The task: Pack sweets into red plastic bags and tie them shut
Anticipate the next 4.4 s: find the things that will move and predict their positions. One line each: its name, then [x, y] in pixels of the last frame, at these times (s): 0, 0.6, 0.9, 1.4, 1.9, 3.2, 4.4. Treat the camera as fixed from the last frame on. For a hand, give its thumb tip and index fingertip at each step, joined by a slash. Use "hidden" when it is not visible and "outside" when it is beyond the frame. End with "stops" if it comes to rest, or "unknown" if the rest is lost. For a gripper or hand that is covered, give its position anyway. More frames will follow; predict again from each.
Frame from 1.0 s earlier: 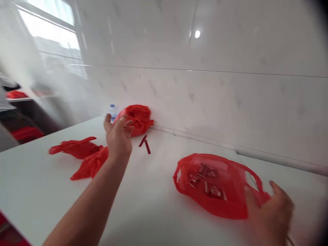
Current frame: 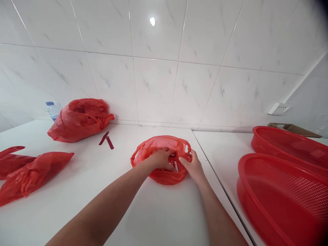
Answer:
open red plastic bag: [163, 161] [164, 162] [163, 163] [166, 164] [161, 161] [161, 176] [163, 175]
left hand: [175, 170]/[176, 155] [160, 169]/[167, 152] [141, 162]/[138, 147] [144, 156]/[147, 154] [151, 152]/[156, 151] [153, 182]/[157, 156] [152, 165]/[154, 160]
right hand: [183, 158]/[186, 151] [186, 157]/[185, 157] [184, 158]/[184, 157] [186, 155]/[186, 160] [182, 156]/[180, 151] [172, 154]/[171, 156] [167, 167]/[165, 160]

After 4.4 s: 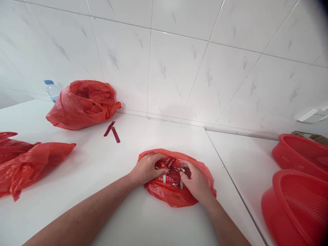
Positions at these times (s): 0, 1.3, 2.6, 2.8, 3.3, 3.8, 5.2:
red KitKat packet: [174, 181] [174, 181] [174, 181] [174, 181] [182, 176] [180, 159] [187, 166]
red KitKat packet: [162, 180] [162, 180] [162, 180] [162, 180] [162, 180] [162, 180] [168, 170]
left hand: [165, 168]/[168, 162] [166, 182]/[172, 166] [160, 167]/[162, 158] [169, 188]/[170, 168] [165, 196]/[173, 160] [166, 193]/[173, 158] [166, 170]/[171, 161]
right hand: [182, 172]/[179, 163] [204, 158]/[201, 165] [200, 153]/[195, 150] [186, 163]/[184, 161] [183, 181]/[179, 167] [177, 167]/[179, 154] [190, 166]/[192, 166]

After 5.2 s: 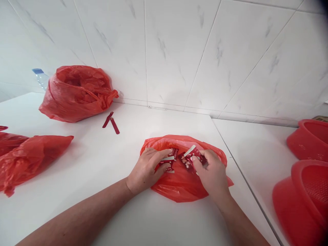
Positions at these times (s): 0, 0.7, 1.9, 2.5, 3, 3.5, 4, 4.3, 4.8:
red KitKat packet: [191, 158] [196, 158] hidden hidden hidden [196, 160] stops
red KitKat packet: [168, 165] [169, 172] [171, 165] [171, 172] [169, 170] [171, 174] [171, 175] [171, 176] [167, 171]
brown Dove chocolate bar: [174, 154] [174, 154] [174, 154] [174, 154] [175, 156] [177, 164] [186, 172] [180, 176] [180, 172]
left hand: [168, 163]/[173, 153] [174, 176]/[175, 167] [158, 159]/[166, 160] [159, 164]/[165, 168] [157, 160]/[164, 163] [175, 170]/[174, 165] [175, 166]/[186, 167] [167, 162]/[177, 163] [161, 157]/[162, 162]
right hand: [194, 157]/[196, 158] [197, 158]/[194, 154] [185, 162]/[186, 160] [180, 158]/[175, 152] [182, 159]/[175, 154] [184, 163]/[178, 162] [201, 155]/[196, 157] [201, 157]/[195, 158] [177, 176]/[175, 168]

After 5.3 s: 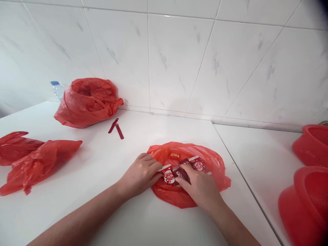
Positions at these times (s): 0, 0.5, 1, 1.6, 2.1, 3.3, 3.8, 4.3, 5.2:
open red plastic bag: [186, 174] [184, 175] [181, 176] [179, 177] [179, 178] [178, 177] [181, 177] [181, 177] [183, 179]
brown Dove chocolate bar: [180, 174] [174, 176] [184, 180] stops
left hand: [159, 171]/[160, 173] [143, 178]/[148, 185] [146, 178]/[151, 186] [146, 178]/[152, 186] [148, 181]/[154, 188] [150, 180]/[156, 187] [150, 181]/[156, 187] [151, 181]/[157, 187] [151, 190]/[159, 197]
right hand: [179, 176]/[179, 167] [173, 178]/[169, 169] [180, 158]/[176, 157] [187, 160]/[184, 156] [206, 166]/[202, 160] [206, 164]/[204, 156] [223, 163]/[221, 163] [217, 165]/[217, 168] [228, 159]/[226, 169]

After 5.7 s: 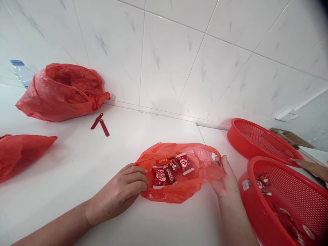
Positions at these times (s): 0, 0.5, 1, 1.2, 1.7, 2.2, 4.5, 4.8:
left hand: [141, 186]/[147, 194] [142, 187]/[153, 189] [144, 187]/[154, 189] [144, 187]/[153, 189] [143, 187]/[152, 189] [143, 187]/[149, 192] [147, 203]/[153, 191] [144, 214]/[158, 187]
right hand: [223, 156]/[218, 160] [216, 155]/[209, 162] stops

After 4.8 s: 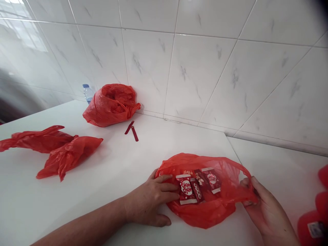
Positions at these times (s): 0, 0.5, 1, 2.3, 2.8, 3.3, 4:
open red plastic bag: [202, 191] [205, 190] [206, 188] [208, 186] [211, 180] [209, 183] [221, 196]
left hand: [170, 227]/[184, 200] [170, 215]/[177, 201] [164, 184]/[164, 165] [160, 180]/[168, 162] [165, 196]/[148, 149] [191, 178]/[185, 149] [183, 120]/[184, 139]
right hand: [250, 178]/[246, 182] [258, 181]/[258, 189] [268, 182]/[262, 184] unknown

